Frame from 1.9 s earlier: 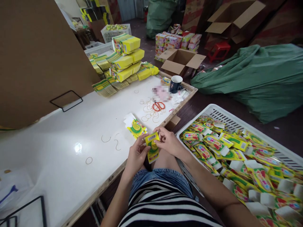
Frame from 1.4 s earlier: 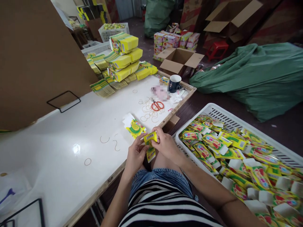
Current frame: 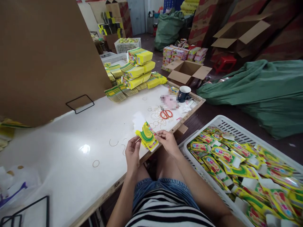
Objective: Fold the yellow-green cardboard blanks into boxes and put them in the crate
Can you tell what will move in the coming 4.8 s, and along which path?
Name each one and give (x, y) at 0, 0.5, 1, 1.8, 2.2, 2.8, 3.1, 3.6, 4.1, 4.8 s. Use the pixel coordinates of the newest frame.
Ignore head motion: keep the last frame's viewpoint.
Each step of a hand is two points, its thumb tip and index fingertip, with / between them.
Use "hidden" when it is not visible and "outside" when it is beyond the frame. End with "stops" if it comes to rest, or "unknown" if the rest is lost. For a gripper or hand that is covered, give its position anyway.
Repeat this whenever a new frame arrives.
yellow-green cardboard box blank: (147, 136) (151, 144) (154, 148) (160, 152) (160, 152) (163, 152) (174, 151) hidden hidden hidden
yellow-green cardboard box blank: hidden hidden hidden (146, 132) (146, 132) (146, 132) (146, 132) (145, 134) (151, 139) (152, 142)
left hand: (140, 142)/(139, 138) (147, 143)/(149, 140) (152, 149)/(143, 135) (158, 152)/(154, 141) (158, 151)/(153, 140) (158, 150)/(154, 139) (165, 149)/(161, 139) (149, 148)/(150, 143) (144, 141)/(142, 136) (151, 142)/(149, 139)

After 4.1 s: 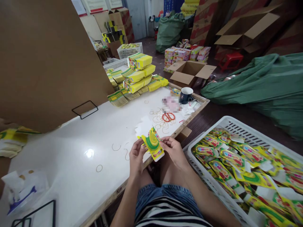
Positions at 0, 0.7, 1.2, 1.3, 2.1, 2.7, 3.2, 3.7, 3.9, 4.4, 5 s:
yellow-green cardboard box blank: (153, 144) (154, 147) (158, 158) (161, 164) (161, 158) (160, 157) hidden hidden hidden hidden hidden
yellow-green cardboard box blank: hidden hidden (148, 135) (148, 135) (148, 135) (148, 135) (148, 135) (146, 137) (146, 137) (151, 152) (154, 150)
left hand: (144, 146)/(144, 141) (152, 147)/(151, 143) (157, 158)/(151, 145) (158, 161)/(153, 149) (162, 157)/(158, 144) (160, 154)/(155, 143) (152, 151)/(153, 145) (152, 153)/(153, 147) (152, 153)/(152, 148) (143, 149)/(149, 142) (149, 157)/(149, 149)
right hand: (159, 143)/(160, 141) (159, 150)/(160, 152) (161, 151)/(158, 145) (161, 150)/(159, 148) (163, 152)/(160, 144) (161, 148)/(159, 143) (185, 136)/(185, 132) (153, 142)/(154, 140) (153, 141)/(153, 140) (153, 151)/(156, 149) (158, 148)/(158, 148)

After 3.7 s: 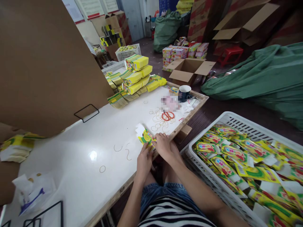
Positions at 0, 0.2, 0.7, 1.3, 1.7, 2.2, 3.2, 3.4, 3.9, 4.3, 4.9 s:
yellow-green cardboard box blank: (145, 136) (145, 136) (149, 150) (152, 148) (153, 147) (157, 153) (161, 153) (160, 153) (161, 154) (194, 142) (245, 141)
left hand: (153, 152)/(154, 146) (153, 152)/(153, 147) (143, 148)/(149, 141) (148, 155)/(149, 148) (148, 145)/(147, 143) (154, 154)/(146, 140) (158, 152)/(154, 142) (158, 152)/(154, 142) (158, 151)/(153, 142) (160, 147)/(157, 139) (150, 151)/(152, 148)
right hand: (154, 141)/(154, 139) (154, 140)/(154, 139) (153, 149)/(156, 148) (157, 146)/(158, 146) (156, 148)/(156, 151) (158, 148)/(155, 138) (161, 150)/(158, 141) (161, 149)/(158, 141) (161, 142)/(159, 142) (198, 135)/(196, 135) (154, 139)/(154, 138)

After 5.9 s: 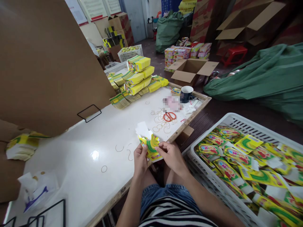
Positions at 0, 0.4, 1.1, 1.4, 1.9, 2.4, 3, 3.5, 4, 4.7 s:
yellow-green cardboard box blank: (152, 146) (155, 151) (160, 156) (161, 154) (161, 155) (199, 145) (247, 132) stops
yellow-green cardboard box blank: hidden hidden (148, 135) (148, 135) (148, 135) (148, 135) (149, 139) (151, 149) (157, 159) (159, 157)
left hand: (148, 144)/(149, 142) (152, 151)/(144, 138) (157, 153)/(152, 143) (158, 153)/(154, 142) (157, 154)/(152, 142) (156, 151)/(155, 145) (146, 148)/(145, 144) (150, 149)/(153, 145) (156, 157)/(152, 145) (159, 157)/(155, 145)
right hand: (155, 147)/(156, 150) (157, 147)/(156, 136) (161, 144)/(156, 144) (161, 150)/(158, 140) (160, 146)/(155, 142) (192, 134)/(190, 130) (158, 139)/(158, 139) (157, 150)/(158, 151) unknown

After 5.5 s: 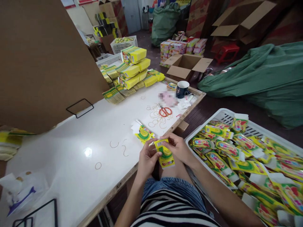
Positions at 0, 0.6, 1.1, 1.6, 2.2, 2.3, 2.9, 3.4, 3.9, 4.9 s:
yellow-green cardboard box blank: (143, 133) (144, 135) (146, 147) (152, 146) (153, 152) (155, 157) (156, 157) (156, 154) (160, 154) (209, 131)
left hand: (162, 152)/(157, 140) (150, 149)/(152, 145) (139, 148)/(143, 140) (149, 145)/(150, 140) (152, 154)/(142, 137) (153, 158)/(146, 141) (155, 155)/(150, 143) (157, 154)/(151, 142) (160, 152)/(154, 140) (141, 143)/(138, 139)
right hand: (164, 142)/(162, 141) (149, 136)/(151, 135) (153, 148)/(153, 147) (156, 148)/(158, 150) (155, 152)/(153, 135) (156, 151)/(152, 140) (159, 142)/(154, 143) (158, 149)/(153, 141) (161, 144)/(157, 140) (152, 132)/(152, 131)

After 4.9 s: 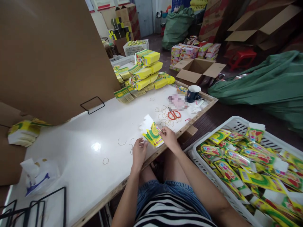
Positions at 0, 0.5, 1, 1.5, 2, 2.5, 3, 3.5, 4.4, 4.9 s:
yellow-green cardboard box blank: hidden hidden hidden hidden hidden (155, 142) (164, 149) (160, 148) (163, 149) (169, 165)
small stack of yellow-green blanks: (152, 134) (148, 136) (163, 139) (165, 125) (152, 135) (155, 150) (153, 132) stops
left hand: (148, 142)/(145, 139) (144, 136)/(138, 133) (130, 135)/(133, 138) (121, 146)/(123, 149) (150, 150)/(150, 141) (153, 147)/(155, 142) (157, 149)/(166, 145) (156, 147)/(162, 143) (163, 151)/(155, 141) (167, 162)/(161, 147)
right hand: (159, 133)/(159, 132) (152, 136)/(152, 134) (158, 139)/(158, 136) (164, 123)/(165, 127) (156, 134)/(158, 132) (160, 137)/(163, 137) (169, 142)/(169, 142) (166, 144)/(166, 138) (167, 146)/(166, 141) (169, 148)/(169, 154)

